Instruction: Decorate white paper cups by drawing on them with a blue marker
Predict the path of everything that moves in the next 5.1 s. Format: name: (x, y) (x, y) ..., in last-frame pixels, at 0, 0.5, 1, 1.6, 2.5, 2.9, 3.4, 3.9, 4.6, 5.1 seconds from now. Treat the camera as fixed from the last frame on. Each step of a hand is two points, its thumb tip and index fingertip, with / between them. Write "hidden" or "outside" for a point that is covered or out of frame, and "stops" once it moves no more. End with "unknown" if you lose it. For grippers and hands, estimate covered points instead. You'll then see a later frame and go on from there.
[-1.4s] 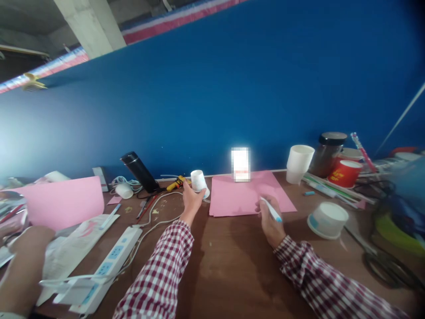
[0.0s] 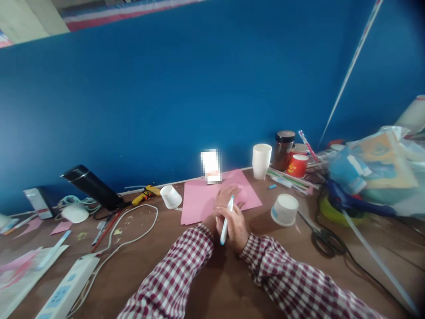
white marker with blue end: (226, 222) (217, 239) (272, 211) (257, 201) (279, 208) (283, 208) (256, 216) (219, 226) (224, 222) (223, 223)
white paper cup: (285, 209) (285, 209) (249, 189) (232, 195) (210, 204) (207, 210) (202, 217) (198, 210) (203, 207) (203, 209)
short stack of white paper cups: hidden hidden hidden (245, 203) (262, 202) (268, 206) (270, 202) stops
right hand: (220, 218)/(214, 209) (207, 235)/(203, 224) (252, 206)/(267, 190) (239, 211)/(249, 186) (264, 213)/(268, 196) (268, 207)/(275, 192) (246, 213)/(243, 198) (211, 227)/(205, 214) (216, 224)/(214, 210) (216, 225)/(213, 211)

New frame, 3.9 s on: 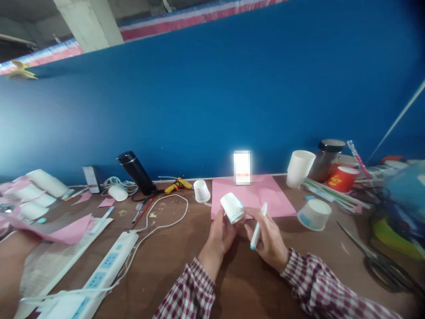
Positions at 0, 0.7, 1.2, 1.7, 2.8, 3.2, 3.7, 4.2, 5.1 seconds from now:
white marker with blue end: (258, 227) (262, 224) (260, 225) (277, 238) (265, 216) stops
left hand: (225, 204)/(233, 202) (229, 206)/(237, 204) (230, 207)/(240, 205) (233, 209)/(242, 208) (227, 205)/(234, 205) (230, 206)/(235, 206) (230, 207)/(235, 207) unknown
right hand: (249, 226)/(245, 212) (251, 225)/(251, 210) (251, 226)/(249, 211) (267, 233)/(254, 218) (252, 214)/(251, 212) (248, 218)/(247, 216) stops

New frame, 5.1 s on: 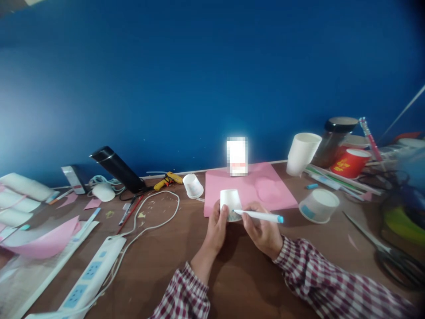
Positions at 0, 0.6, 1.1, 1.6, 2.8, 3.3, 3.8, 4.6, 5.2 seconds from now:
white marker with blue end: (260, 215) (261, 213) (265, 209) (267, 207) (267, 208) (268, 207) (267, 209) (261, 215) (261, 214)
right hand: (244, 214)/(243, 214) (246, 210)/(245, 211) (249, 208)/(248, 207) (251, 204)/(250, 205) (251, 205)/(251, 206) (252, 204)/(252, 205) (252, 206)/(250, 206) (246, 212)/(245, 211) (246, 211)/(245, 211)

